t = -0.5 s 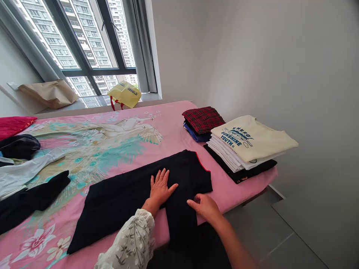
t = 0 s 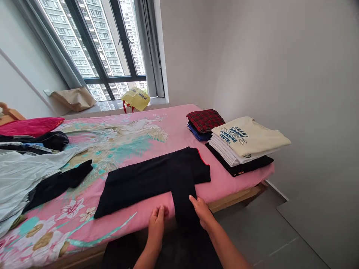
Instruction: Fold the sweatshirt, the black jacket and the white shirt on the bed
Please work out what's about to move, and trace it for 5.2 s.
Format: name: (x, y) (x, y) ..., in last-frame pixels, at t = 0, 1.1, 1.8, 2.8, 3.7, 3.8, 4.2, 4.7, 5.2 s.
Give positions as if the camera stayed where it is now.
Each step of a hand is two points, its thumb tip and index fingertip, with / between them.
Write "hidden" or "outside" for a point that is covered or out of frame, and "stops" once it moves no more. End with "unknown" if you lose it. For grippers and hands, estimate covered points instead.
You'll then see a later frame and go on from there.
black jacket with red trim: (156, 178) (156, 180) (143, 176) (155, 177) (158, 176) (156, 178) (153, 179) stops
left hand: (164, 202)/(167, 205) outside/(178, 241) (163, 166)/(163, 174) (113, 177)/(112, 179) (128, 180)/(127, 172) (130, 182)/(127, 174) (133, 180)/(130, 173) (164, 173)/(169, 170) (171, 169)/(170, 168)
right hand: (189, 195)/(187, 197) (190, 237)/(187, 240) (147, 237)/(147, 211) (158, 185)/(159, 180) (144, 172)/(144, 167) (155, 169)/(158, 162) (186, 156)/(182, 150) (184, 152)/(180, 152) (179, 148)/(180, 149)

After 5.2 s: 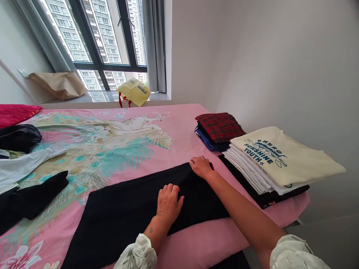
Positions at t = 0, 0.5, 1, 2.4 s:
black jacket with red trim: (153, 207) (153, 206) (153, 204) (159, 221)
left hand: (181, 196)/(179, 194) (179, 196)/(183, 197) (173, 193)/(170, 180) outside
right hand: (190, 162)/(190, 163) (183, 160)/(186, 160) (191, 174)/(197, 166) (127, 267)/(119, 248)

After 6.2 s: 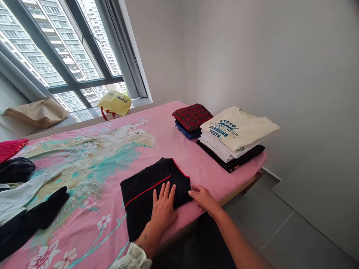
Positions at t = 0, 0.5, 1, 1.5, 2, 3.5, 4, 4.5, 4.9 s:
black jacket with red trim: (156, 194) (153, 195) (158, 195) (161, 211) (162, 219) (159, 219) stops
left hand: (173, 209)/(175, 186) (167, 206)/(170, 185) (136, 194)/(139, 179) (131, 236)/(132, 232) unknown
right hand: (189, 192)/(190, 190) (182, 195)/(179, 192) (155, 178)/(154, 163) (190, 192)/(192, 189) (186, 213)/(188, 208) (180, 188)/(181, 193) (177, 188)/(179, 192) (175, 191)/(177, 191) (167, 175)/(168, 173)

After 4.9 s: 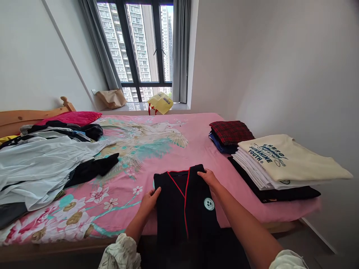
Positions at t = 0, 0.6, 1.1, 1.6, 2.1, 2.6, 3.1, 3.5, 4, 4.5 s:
black jacket with red trim: (185, 203) (184, 202) (184, 204) (184, 209) (183, 207) (181, 205) (181, 202) (182, 195) (182, 195) (182, 203)
left hand: (162, 187)/(161, 193) (158, 184)/(157, 190) (164, 219)/(161, 218) (164, 236)/(161, 238) (158, 229)/(156, 228) (174, 212)/(166, 196) (181, 206)/(175, 191) (180, 202)/(174, 189) (180, 203)/(175, 189) (164, 218)/(155, 208)
right hand: (197, 172)/(198, 171) (200, 173)/(201, 175) (209, 202)/(211, 206) (216, 226)/(218, 229) (214, 223)/(216, 220) (190, 205)/(195, 190) (185, 197)/(189, 184) (187, 194)/(191, 181) (186, 195)/(190, 182) (186, 197)/(190, 184)

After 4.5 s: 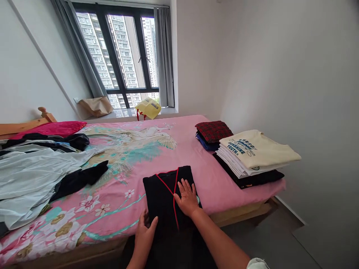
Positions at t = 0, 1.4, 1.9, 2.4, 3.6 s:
black jacket with red trim: (172, 199) (170, 215) (174, 201) (177, 190) (178, 202)
left hand: (155, 215)/(147, 207) (163, 231)/(163, 226) unknown
right hand: (175, 193)/(178, 181) (191, 258)/(182, 240) unknown

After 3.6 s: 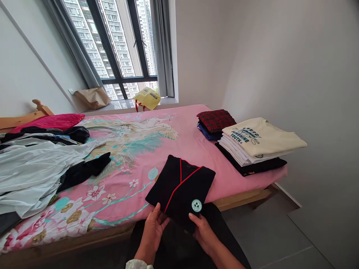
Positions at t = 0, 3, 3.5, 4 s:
black jacket with red trim: (181, 191) (263, 128) (260, 132) (260, 132)
left hand: (161, 204)/(161, 202) (247, 124)/(242, 125) (241, 120)/(230, 122) (260, 132)/(246, 120)

